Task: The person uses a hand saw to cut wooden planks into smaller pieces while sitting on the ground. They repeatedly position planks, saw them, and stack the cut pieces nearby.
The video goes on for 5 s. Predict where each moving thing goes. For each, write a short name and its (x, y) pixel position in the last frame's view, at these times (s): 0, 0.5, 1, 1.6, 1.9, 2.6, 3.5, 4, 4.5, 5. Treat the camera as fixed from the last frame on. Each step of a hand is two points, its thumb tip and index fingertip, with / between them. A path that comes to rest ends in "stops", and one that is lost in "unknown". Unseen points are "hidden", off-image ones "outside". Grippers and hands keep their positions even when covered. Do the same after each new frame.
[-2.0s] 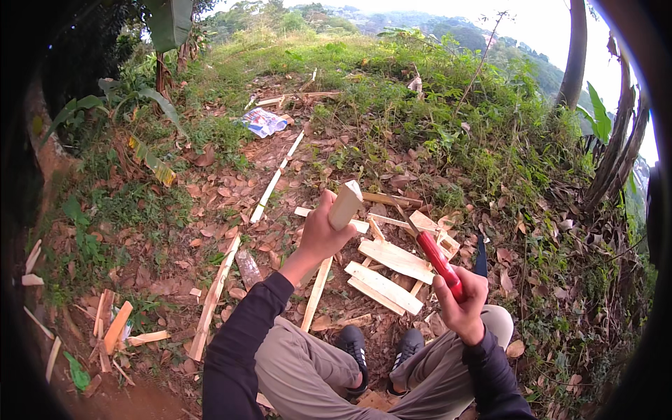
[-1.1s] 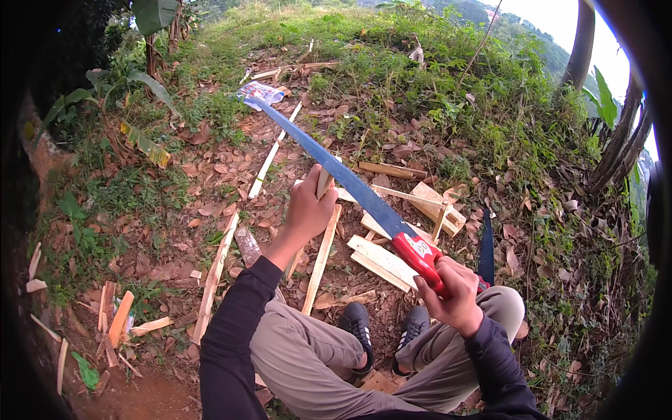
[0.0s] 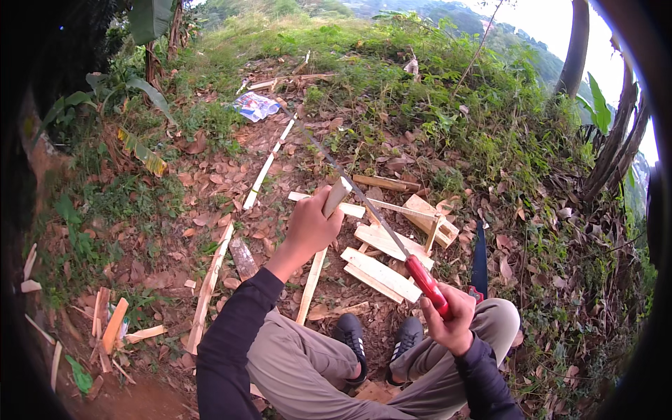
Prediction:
red-handled hand saw: (386, 228) (384, 231) (396, 249) (391, 256) (372, 240) (374, 236) (472, 252) (471, 272) stops
short thick wooden plank: (334, 199) (333, 198) (339, 203) (339, 213) (336, 216) (334, 244) (354, 240) (417, 207) (464, 232) (468, 227)
left hand: (337, 208)/(334, 194) (332, 203)/(326, 192) (340, 219)/(338, 209) (343, 219)/(341, 208) (339, 220)/(338, 213) (336, 253)/(337, 244) (376, 226)/(362, 202) (428, 181)/(400, 157) outside (357, 332)/(357, 326)
right hand: (423, 299)/(431, 295) (412, 299)/(417, 294) (405, 291)/(414, 304) (406, 314)/(413, 307) (396, 312)/(408, 315) (386, 286)/(394, 288) (457, 280)/(471, 279) (403, 222)/(408, 215) (452, 236)/(458, 233) (453, 229)/(460, 230)

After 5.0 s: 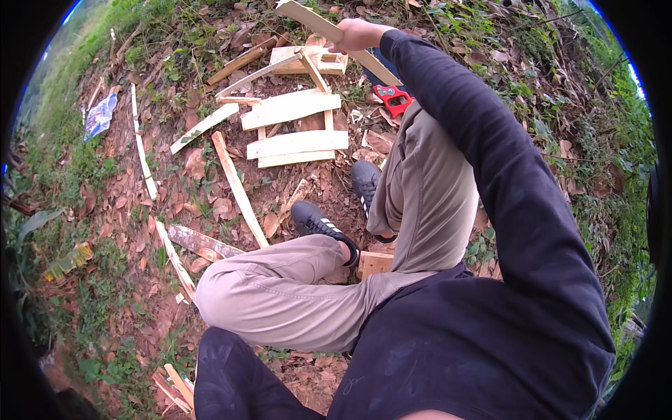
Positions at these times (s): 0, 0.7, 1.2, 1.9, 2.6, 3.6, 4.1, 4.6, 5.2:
short thick wooden plank: (344, 40) (366, 49) (367, 52) (358, 63) (338, 50) (280, 82) (297, 144) (323, 181) (226, 207)
long pale wooden slat: (204, 126) (204, 126) (204, 126) (204, 126) (204, 126) (204, 126) (204, 126) (195, 125) (141, 172)
left hand: (273, 257)/(266, 252) (201, 411)/(199, 418) outside (341, 319)/(334, 313) (258, 300)/(257, 270) (281, 151)/(274, 138) (326, 182)/(319, 166) (224, 127)/(221, 111) (103, 201)/(108, 207)
right hand: (327, 51)/(338, 48) (334, 47)/(340, 41) (337, 47)/(343, 40) (321, 56)/(328, 46) (326, 62)/(331, 52) (243, 75)/(249, 80) (299, 151)/(299, 150) (321, 173)/(320, 170) (247, 170)/(243, 126)

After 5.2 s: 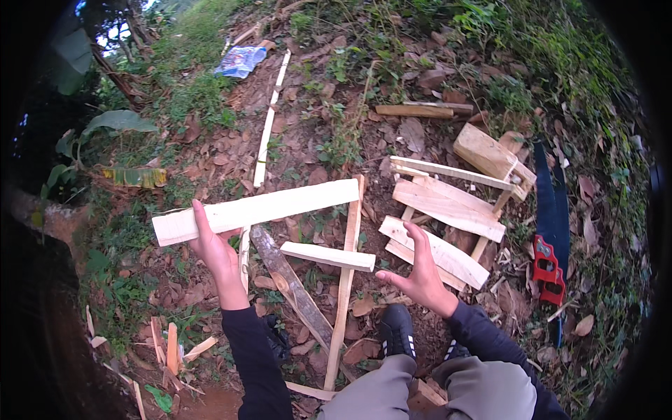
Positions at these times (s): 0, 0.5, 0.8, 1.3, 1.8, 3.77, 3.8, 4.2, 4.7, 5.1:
long pale wooden slat: (257, 209) (451, 244) (442, 233) (439, 230) (466, 270) (445, 236) (446, 237) (445, 235) (435, 231) (438, 233)
left hand: (193, 204)/(198, 206) (408, 224)/(410, 233) (397, 220)/(378, 213) (398, 217)/(375, 204) (402, 309)/(400, 301) (391, 210)/(383, 204) (391, 209)/(383, 204) (388, 208)/(380, 203) (379, 205)/(374, 199) (391, 209)/(377, 200)
right hand: (380, 273)/(405, 222) (503, 269)/(500, 266) (486, 256)/(494, 258) (483, 251)/(497, 255) (451, 315)/(453, 282) (498, 264)/(508, 261) (498, 264)/(508, 262) (496, 260)/(505, 259) (488, 253)/(496, 257) (491, 255)/(498, 260)

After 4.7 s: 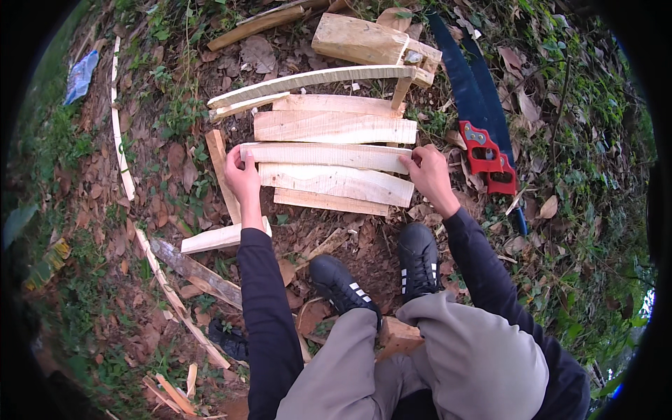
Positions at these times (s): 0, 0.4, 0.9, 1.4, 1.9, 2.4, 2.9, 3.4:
left hand: (251, 151)/(243, 146) (265, 149)/(245, 147) (268, 147)/(246, 145) (268, 152)/(243, 151) (371, 270)/(364, 260) (371, 271)/(362, 275) (373, 273)/(363, 277) (221, 247)/(286, 229)
right hand: (404, 158)/(416, 160) (410, 159)/(420, 162) (410, 157)/(423, 158) (408, 156)/(430, 145) (314, 188)/(309, 138) (312, 185)/(307, 138) (309, 191)/(294, 151) (162, 352)/(154, 237)

